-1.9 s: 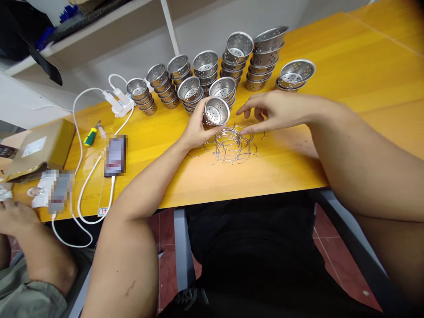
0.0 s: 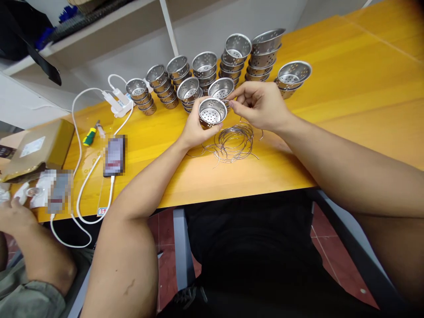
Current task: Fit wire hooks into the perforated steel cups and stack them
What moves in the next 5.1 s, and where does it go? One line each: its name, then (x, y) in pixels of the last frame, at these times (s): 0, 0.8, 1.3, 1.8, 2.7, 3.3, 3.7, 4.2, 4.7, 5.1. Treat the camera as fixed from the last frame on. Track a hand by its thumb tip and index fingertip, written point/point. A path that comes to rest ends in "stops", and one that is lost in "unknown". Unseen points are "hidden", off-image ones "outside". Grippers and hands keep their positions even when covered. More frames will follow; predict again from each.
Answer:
perforated steel cup: (212, 113) (216, 116) (214, 117) (214, 117) (212, 111) (239, 89) (271, 76) (300, 65) stops
thin curved wire hook: (227, 103) (221, 108) (218, 117) (214, 118) (213, 112) hidden hidden hidden hidden hidden
left hand: (218, 129)/(210, 98) (226, 135)/(216, 101) (221, 131)/(219, 108) (223, 134)/(219, 108) (218, 125)/(209, 93) (222, 131)/(212, 92) (217, 126)/(212, 94) (218, 124)/(216, 95) (217, 123)/(221, 103) (218, 126)/(223, 101)
right hand: (218, 106)/(224, 104) (214, 109)/(217, 108) (217, 118)/(223, 116) (212, 120)/(223, 117) (215, 129)/(213, 115) (229, 112)/(236, 60) unknown

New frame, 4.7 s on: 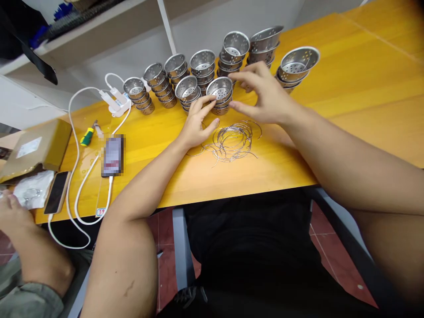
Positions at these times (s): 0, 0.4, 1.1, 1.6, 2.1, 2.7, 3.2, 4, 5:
perforated steel cup: (220, 89) (222, 90) (222, 88) (210, 107) (207, 105) (207, 107) (203, 105) (207, 109) (206, 111)
thin curved wire hook: hidden hidden hidden hidden (224, 131) (225, 121) (225, 113) (229, 97) (226, 98)
left hand: (216, 122)/(219, 102) (216, 125)/(221, 100) (215, 124)/(206, 90) (214, 122)/(201, 87) (212, 121)/(196, 86) (213, 122)/(202, 94) (212, 119)/(197, 89) (209, 125)/(204, 94) (216, 127)/(206, 96)
right hand: (227, 110)/(224, 81) (220, 111)/(221, 99) (223, 104)/(224, 96) (226, 116)/(217, 94) (227, 131)/(226, 132) (224, 128)/(227, 125) (221, 120)/(225, 117) (222, 98)/(222, 96) (222, 95)/(220, 92)

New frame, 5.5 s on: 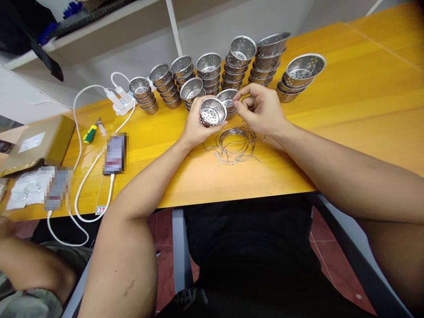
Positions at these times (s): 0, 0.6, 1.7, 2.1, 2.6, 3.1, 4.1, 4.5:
thin curved wire hook: (231, 102) (227, 104) (223, 109) (218, 117) (216, 118) (216, 120) (214, 112) (217, 115)
left hand: (221, 126)/(213, 97) (223, 128)/(214, 99) (230, 133)/(219, 105) (225, 133)/(220, 108) (227, 134)/(221, 107) (227, 134)/(221, 107) (219, 127)/(211, 96) (221, 133)/(215, 97)
right hand: (227, 103)/(229, 103) (224, 108)/(230, 108) (216, 108)/(223, 111) (223, 125)/(226, 116) (219, 125)/(228, 118) (217, 127)/(227, 120) (218, 127)/(217, 114) (215, 133)/(209, 113)

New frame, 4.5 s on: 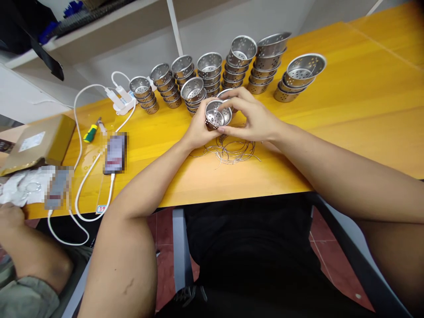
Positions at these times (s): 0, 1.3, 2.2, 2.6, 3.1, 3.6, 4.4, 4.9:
perforated steel cup: (218, 115) (261, 105) (272, 100) stops
perforated steel cup: (226, 94) (226, 94) (222, 106) (214, 110) (215, 109) (214, 109) (216, 111) (216, 115)
thin curved wire hook: hidden hidden hidden hidden (226, 136) (226, 129) (226, 108) (226, 108)
left hand: (221, 133)/(215, 96) (222, 129)/(221, 99) (222, 126)/(211, 91) (217, 124)/(209, 92) (217, 125)/(208, 92) (218, 124)/(208, 94) (221, 125)/(214, 97) (223, 128)/(215, 101)
right hand: (216, 133)/(210, 113) (249, 109)/(245, 95) (220, 125)/(213, 106) (228, 125)/(230, 115) (231, 134)/(232, 139) (227, 134)/(228, 131) (219, 114)/(225, 112) (219, 112)/(224, 112)

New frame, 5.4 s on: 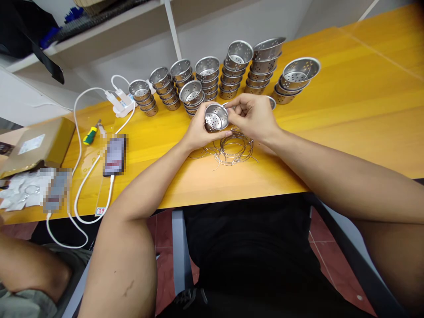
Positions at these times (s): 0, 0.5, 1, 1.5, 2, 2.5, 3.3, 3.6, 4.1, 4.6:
perforated steel cup: (216, 118) (216, 119) (213, 119) (215, 120) (215, 119) (215, 119) (220, 115) (261, 73) (265, 91) (263, 98)
thin curved wire hook: (223, 110) (222, 111) (216, 120) (214, 121) (214, 121) (215, 120) (218, 115) hidden hidden hidden
left hand: (228, 137)/(218, 102) (228, 136)/(219, 107) (222, 135)/(218, 110) (224, 133)/(219, 111) (225, 134)/(220, 112) (224, 135)/(220, 112) (220, 135)/(215, 96) (221, 136)/(217, 98) (223, 134)/(224, 109) (222, 135)/(223, 109)
right hand: (217, 113)/(222, 113) (215, 113)/(221, 110) (216, 123)/(225, 118) (213, 124)/(223, 118) (213, 123)/(224, 119) (215, 121)/(223, 121) (212, 135)/(209, 111) (247, 99)/(255, 53) (254, 106)/(262, 75) (252, 114)/(253, 93)

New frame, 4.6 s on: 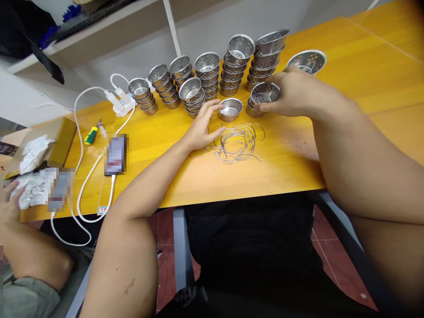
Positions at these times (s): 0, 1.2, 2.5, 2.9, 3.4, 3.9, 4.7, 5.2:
perforated steel cup: (230, 110) (214, 109) (216, 111) (216, 112) (215, 114) (214, 117) (217, 115) (218, 115)
thin curved wire hook: hidden hidden (230, 126) (236, 101) (244, 100) (236, 101) (228, 105) (226, 106)
left hand: (222, 133)/(224, 106) (219, 123)/(209, 94) (217, 127)/(211, 97) (220, 127)/(212, 98) (218, 126)/(212, 99) (224, 130)/(215, 104) (225, 133)/(218, 99) (222, 130)/(220, 105)
right hand: (253, 111)/(254, 89) (231, 147)/(228, 139) (227, 133)/(231, 130) (226, 103)/(235, 103) (226, 110)/(243, 100) (224, 106)/(234, 101) (221, 106)/(223, 109) (220, 107)/(221, 107)

